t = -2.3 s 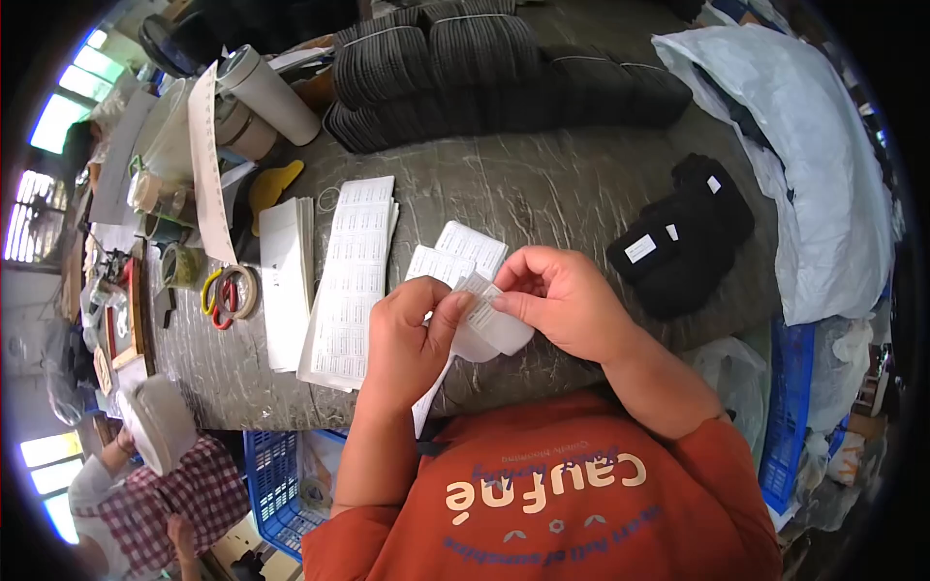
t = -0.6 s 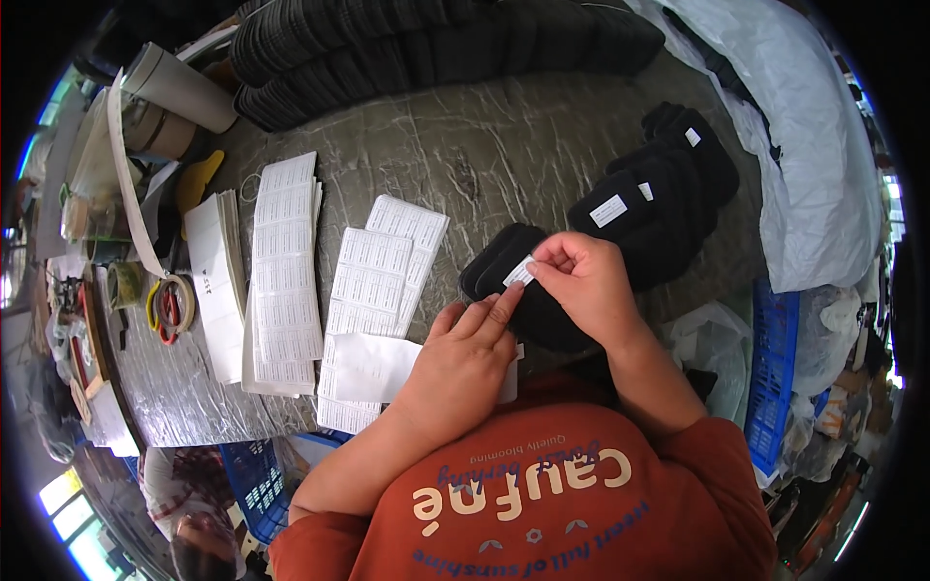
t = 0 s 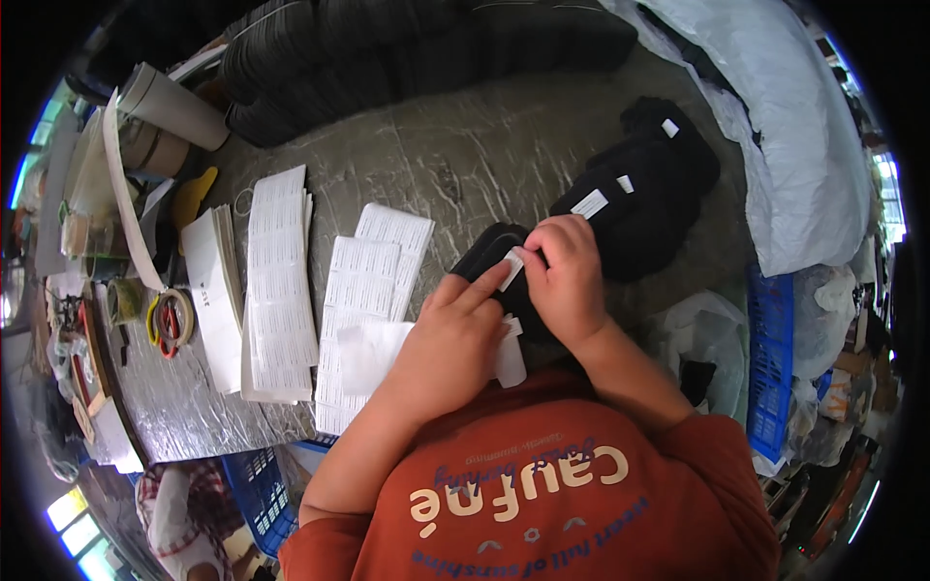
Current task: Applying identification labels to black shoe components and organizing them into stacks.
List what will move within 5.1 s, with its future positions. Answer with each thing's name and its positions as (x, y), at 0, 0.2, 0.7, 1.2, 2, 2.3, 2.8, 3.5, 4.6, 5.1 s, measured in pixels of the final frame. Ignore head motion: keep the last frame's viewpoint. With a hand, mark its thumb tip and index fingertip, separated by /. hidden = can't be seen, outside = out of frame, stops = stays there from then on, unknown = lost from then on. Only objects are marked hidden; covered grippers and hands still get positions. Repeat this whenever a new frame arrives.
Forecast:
white label backing sheet: (395, 353) (478, 365) (478, 359) (396, 399) (397, 380) (398, 354) (494, 332) hidden hidden hidden
small white label: (511, 267) (522, 257) (586, 203) (586, 203) (586, 203) (586, 203) hidden hidden hidden hidden
small white label: hidden hidden (480, 301) (511, 272) (504, 269) (507, 258) (562, 219) (523, 215) hidden hidden
black shoe tongue piece: (516, 288) (525, 280) (605, 227) (605, 227) (605, 227) (605, 227) hidden hidden hidden hidden
black shoe tongue piece: hidden hidden (492, 261) (517, 291) (515, 289) (511, 281) (584, 240) (545, 238) hidden hidden
thick stack of labeled black pieces: (634, 211) (634, 211) (634, 211) (634, 211) (634, 211) (634, 211) (634, 211) (634, 211) (615, 254) (622, 250)
left hand: (492, 335)/(484, 332) (472, 342)/(466, 343) (480, 309)/(464, 331) (497, 368)/(481, 358) (503, 354)/(489, 341) (503, 335)/(490, 331) (476, 298)/(467, 303) (530, 271)/(513, 275) (565, 304)/(617, 204) (587, 341)/(574, 185)
right hand: (524, 247)/(536, 245) (541, 235)/(555, 235) (494, 297)/(500, 297) (514, 258)/(519, 260) (509, 259)/(517, 236) (513, 244)/(521, 230) (578, 277)/(601, 226) (680, 379)/(682, 382) (577, 312)/(628, 197) (574, 307)/(650, 204)

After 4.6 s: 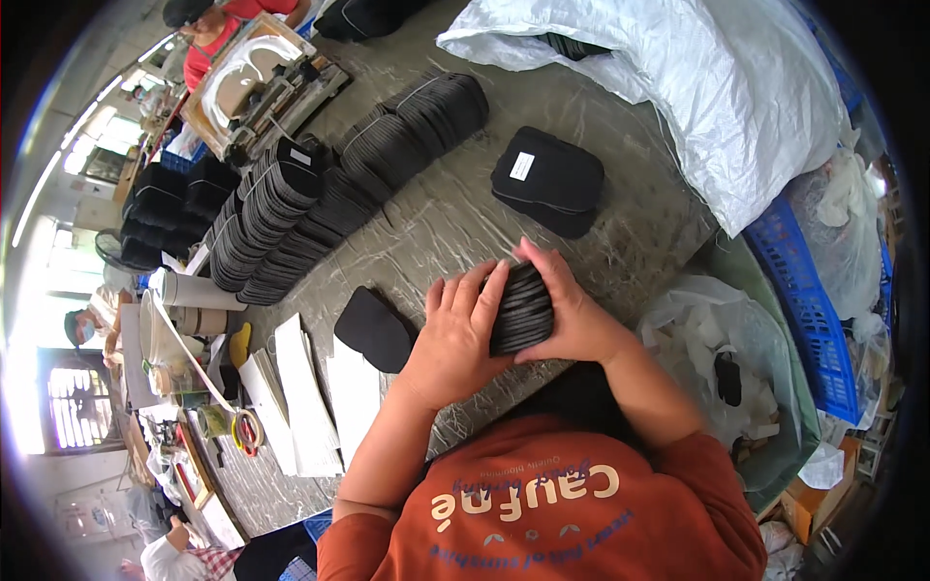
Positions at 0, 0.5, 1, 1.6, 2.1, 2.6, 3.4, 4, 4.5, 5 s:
thick stack of labeled black pieces: (519, 308) (510, 307) (435, 252) (408, 240) (408, 240) (408, 240) (499, 266) (513, 285) (516, 302) (509, 290)
smaller stack of labeled black pieces: (548, 180) (548, 180) (539, 177) (556, 215) (556, 292) (534, 295) (506, 339) (519, 316) hidden hidden
left hand: (510, 362)/(501, 263) (505, 397)/(458, 266) (433, 266)/(418, 230) (543, 235)/(494, 201) (522, 330)/(543, 254) (502, 288)/(500, 268) (479, 329)/(457, 229) (512, 375)/(464, 246) (527, 346)/(484, 245) (272, 335)/(271, 330)
right hand: (516, 368)/(522, 245) (517, 362)/(535, 244) (534, 195)/(549, 130) (562, 242)/(601, 197) (532, 332)/(564, 226) (534, 326)/(554, 239) (519, 365)/(524, 315) (571, 315)/(522, 218) (539, 362)/(471, 255) (560, 320)/(487, 243)

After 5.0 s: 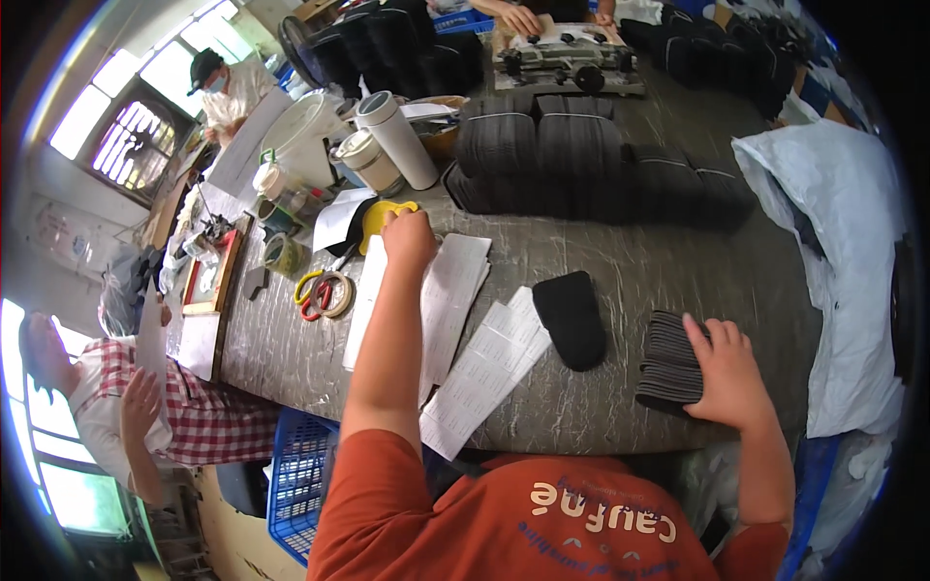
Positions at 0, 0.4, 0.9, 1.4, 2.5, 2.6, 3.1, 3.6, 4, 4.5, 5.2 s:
thick stack of labeled black pieces: (673, 363) (627, 327) (702, 378) (806, 401) (692, 319) (685, 319) (684, 360) (679, 347) (710, 294) (636, 144) (634, 143)
white rubber band: (395, 215) (543, 289) (622, 342) (725, 347) (706, 352) (703, 343) (702, 366) (685, 351) (715, 286) (642, 124) (637, 122)
left hand: (422, 232)/(422, 226) (519, 279)/(533, 270) (619, 329)/(626, 318) (630, 317)/(648, 337) (635, 417)/(653, 401) (633, 392)/(651, 380) (668, 314)/(664, 272) (670, 311)/(663, 276) (656, 279)/(648, 238) (473, 153)/(449, 142) (440, 150)/(438, 141)
right hand: (689, 410)/(690, 321) (712, 362)/(664, 286) (709, 351)/(650, 302) (813, 371)/(782, 335) (685, 347)/(713, 274) (681, 343)/(714, 277) (697, 359)/(677, 329) (656, 380)/(702, 354) (705, 331)/(734, 300) (645, 150)/(669, 134) (644, 149)/(663, 133)

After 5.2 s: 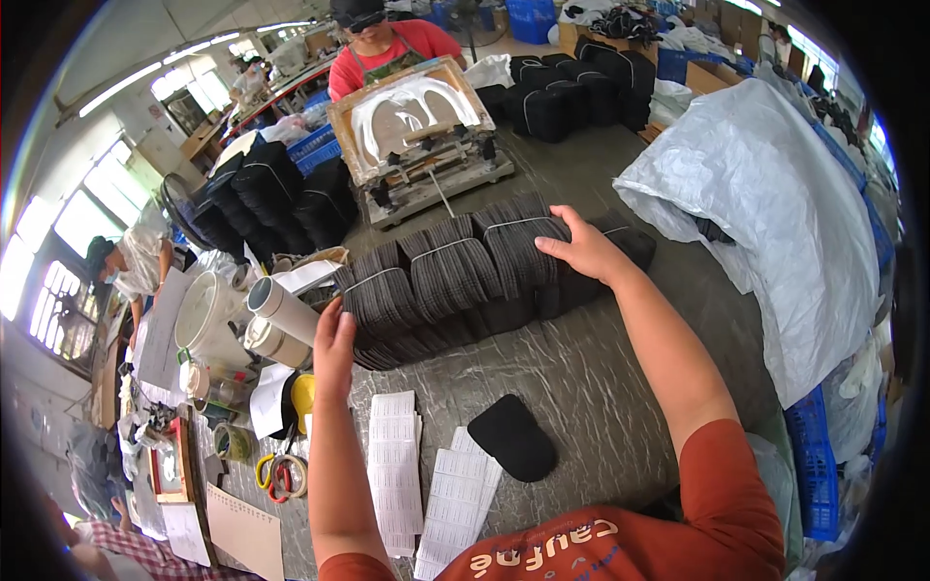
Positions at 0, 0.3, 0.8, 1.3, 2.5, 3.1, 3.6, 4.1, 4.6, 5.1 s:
white rubber band: (520, 221) (525, 223) (531, 225) (544, 223) stops
large bundle of unlabeled black pieces: hidden hidden hidden hidden hidden (712, 237) (689, 211) (708, 243) (662, 402) (646, 439)
white rubber band: hidden hidden hidden hidden hidden hidden hidden (700, 237) (659, 398) (634, 447)
left hand: (344, 314)/(340, 300) (338, 306)/(357, 306) (339, 311)/(357, 313) (451, 330)/(423, 280) (516, 289)/(510, 233) (510, 290)/(507, 233) (492, 291)/(486, 233) (503, 286)/(495, 229) (663, 370)/(646, 356) (663, 387)/(644, 358)
right hand: (535, 244)/(549, 211) (546, 240)/(556, 213) (547, 244)/(559, 218) (550, 308)/(589, 241) (613, 239)/(645, 218) (674, 251)/(677, 251) (689, 216)/(716, 196) (747, 273)/(758, 259) (731, 424)/(744, 411) (646, 401)/(648, 373)

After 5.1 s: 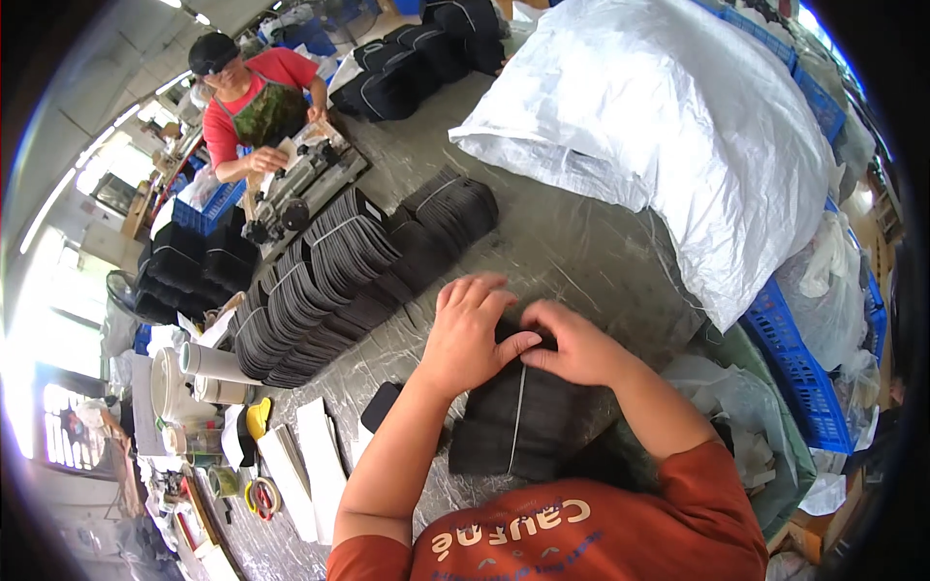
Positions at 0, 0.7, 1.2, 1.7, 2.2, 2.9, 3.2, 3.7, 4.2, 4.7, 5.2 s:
large bundle of unlabeled black pieces: (516, 404) (498, 417) (497, 355) (480, 338) (480, 338) (480, 338) (480, 338) (480, 338) (480, 338) (480, 338) (482, 313)
white rubber band: (519, 411) (562, 472) (588, 422) (471, 408) hidden hidden hidden hidden hidden hidden hidden
thin stack of unlabeled black pieces: hidden hidden (536, 448) (536, 448) (541, 427) (534, 377) (532, 390) (535, 389) (534, 389) (537, 415) (518, 422)
left hand: (533, 341)/(504, 315) (491, 416)/(460, 354) (486, 429)/(491, 362) (436, 409)/(449, 398) (452, 428)/(441, 406) (510, 412)/(493, 381) (498, 415)/(493, 403) (511, 437)/(509, 429) (507, 417)/(477, 386) (555, 478)/(542, 466) (493, 378)/(449, 330)
right hand: (523, 358)/(522, 327) (576, 484)/(598, 467) (582, 430)/(598, 429) (534, 428)/(556, 391) (560, 428)/(573, 398) (549, 392)/(568, 355) (548, 406)/(572, 357) (571, 427)/(573, 430) (668, 416)/(678, 392) (546, 453)/(557, 406) (539, 438)/(518, 414)

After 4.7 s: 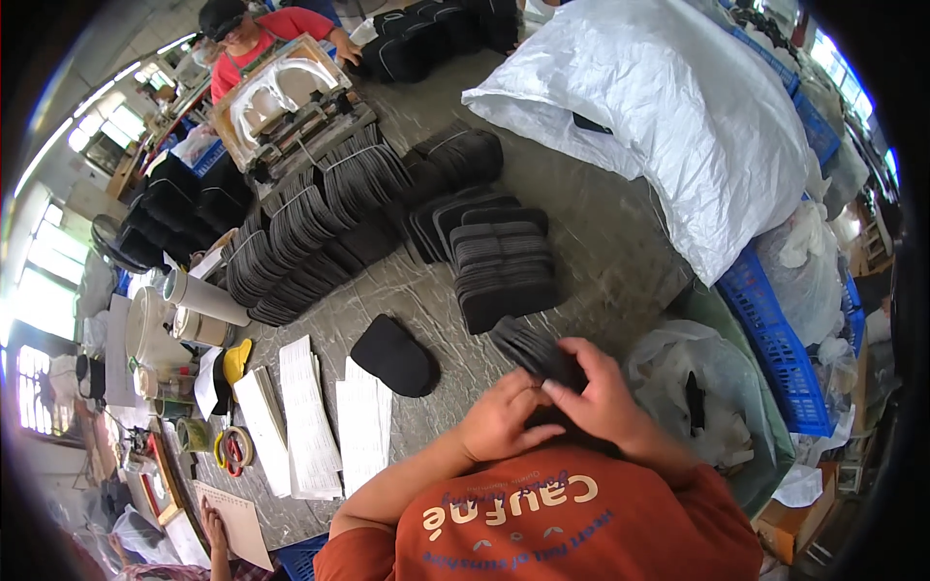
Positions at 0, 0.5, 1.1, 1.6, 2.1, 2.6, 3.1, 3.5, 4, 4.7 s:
large bundle of unlabeled black pieces: (490, 254) (488, 246) (481, 232) stops
thin stack of unlabeled black pieces: (535, 356) (515, 364) (530, 366) (523, 380) (516, 396) (508, 411) (508, 411) (505, 404) (497, 362) hidden
medium stack of unlabeled black pieces: hidden (508, 275) (524, 297) (541, 356) (496, 348) (494, 341) (503, 319) (495, 342) (501, 332) (489, 359)
small pile of black shoe pieces: (394, 356) (394, 356) (394, 356) (394, 356) (394, 356) (394, 356) (394, 356) (394, 356) (394, 356) (414, 350)
left hand: (551, 423)/(541, 407) (489, 321)/(450, 270) (494, 335)/(484, 273) (489, 388)/(500, 383) (495, 394)/(454, 336) (473, 329)/(458, 276) (462, 334)/(444, 312) (486, 394)/(470, 373) (476, 313)/(448, 274) (400, 355)/(382, 332)
right hand: (546, 391)/(557, 342) (536, 380)/(517, 352) (545, 380)/(535, 344) (575, 317)/(529, 336) (524, 402)/(487, 292) (510, 395)/(492, 297) (521, 355)/(500, 274) (514, 395)/(493, 306) (534, 373)/(509, 293) (528, 408)/(504, 301)

